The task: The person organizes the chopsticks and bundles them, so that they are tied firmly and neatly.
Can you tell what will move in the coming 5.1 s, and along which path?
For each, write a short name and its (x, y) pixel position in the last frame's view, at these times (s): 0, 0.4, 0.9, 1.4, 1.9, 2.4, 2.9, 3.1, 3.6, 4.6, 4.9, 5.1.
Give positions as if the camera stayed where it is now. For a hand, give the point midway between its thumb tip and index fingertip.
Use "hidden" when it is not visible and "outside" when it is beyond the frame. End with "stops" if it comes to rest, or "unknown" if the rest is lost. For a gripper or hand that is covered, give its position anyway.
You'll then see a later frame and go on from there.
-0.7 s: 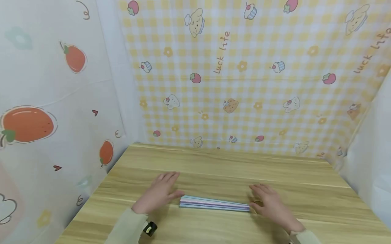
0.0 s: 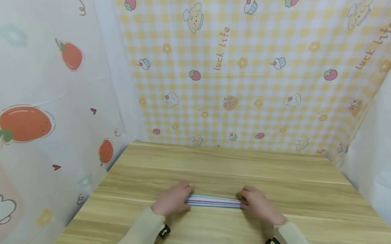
bundle of pastel chopsticks: (214, 201) (216, 203) (215, 203) (215, 203) (215, 204) (217, 200) (217, 200) (216, 199) (216, 197) (217, 194) stops
left hand: (189, 201) (188, 205) (187, 205) (188, 206) (186, 209) (191, 206) (190, 207) (192, 206) (192, 203) (192, 200) stops
right hand: (237, 203) (239, 205) (240, 207) (238, 207) (239, 209) (240, 206) (238, 204) (238, 204) (236, 201) (241, 178) stops

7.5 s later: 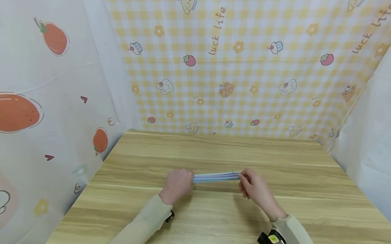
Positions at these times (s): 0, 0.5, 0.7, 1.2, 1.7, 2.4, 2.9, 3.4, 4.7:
bundle of pastel chopsticks: (213, 178) (211, 174) (210, 174) (210, 172) (211, 175) (213, 176) (208, 169) (205, 166) (214, 178)
yellow rubber band: (239, 175) (232, 184) (232, 185) (240, 181) (242, 174) (239, 176) (235, 180) (234, 176) (240, 178)
left hand: (186, 184) (183, 181) (182, 181) (181, 181) (183, 182) (184, 181) (179, 175) (179, 176) (182, 179)
right hand: (237, 180) (229, 197) (226, 190) (243, 176) (244, 174) (239, 176) (234, 194) (234, 184) (239, 178)

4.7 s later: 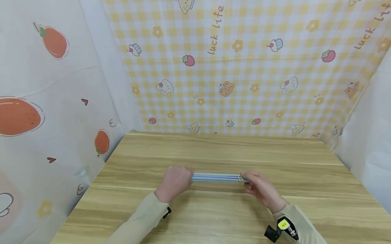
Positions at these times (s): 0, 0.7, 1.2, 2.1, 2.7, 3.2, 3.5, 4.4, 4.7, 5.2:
yellow rubber band: (240, 178) (239, 178) (239, 179) (236, 179) (236, 178) (235, 179) (235, 178) (231, 179) stops
right hand: (239, 178) (238, 180) (236, 181) (231, 180) (235, 180) (232, 181) (230, 181) (230, 180) (231, 181) (227, 182)

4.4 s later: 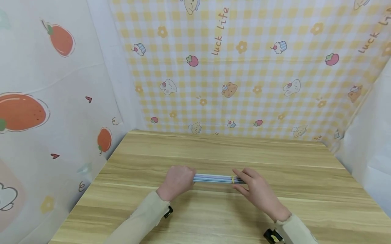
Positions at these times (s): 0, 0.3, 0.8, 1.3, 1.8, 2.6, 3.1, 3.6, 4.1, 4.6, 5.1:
right hand: (231, 181) (233, 182) (229, 183) (226, 182) (230, 181) (228, 184) (219, 183) (229, 183) (225, 182) (220, 182) (219, 180)

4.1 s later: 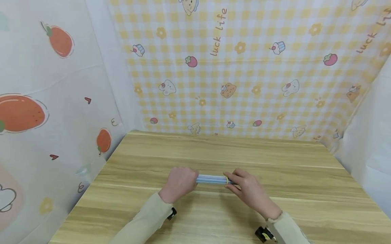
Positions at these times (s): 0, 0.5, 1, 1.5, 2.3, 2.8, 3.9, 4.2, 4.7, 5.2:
bundle of pastel chopsticks: (219, 180) (220, 180) (221, 181) (221, 181) (220, 183) (220, 180) (220, 184) (219, 186) (218, 189) (217, 191)
yellow rubber band: (227, 180) (227, 181) (226, 181) (225, 181) (222, 184) (220, 180) (221, 184) (221, 186) (219, 189) (218, 192)
left hand: (187, 181) (190, 181) (190, 181) (189, 181) (193, 182) (191, 181) (197, 188) (196, 189) (194, 192) (193, 194)
right hand: (224, 183) (219, 182) (218, 181) (222, 184) (212, 184) (224, 183) (230, 188) (230, 190) (228, 193) (231, 195)

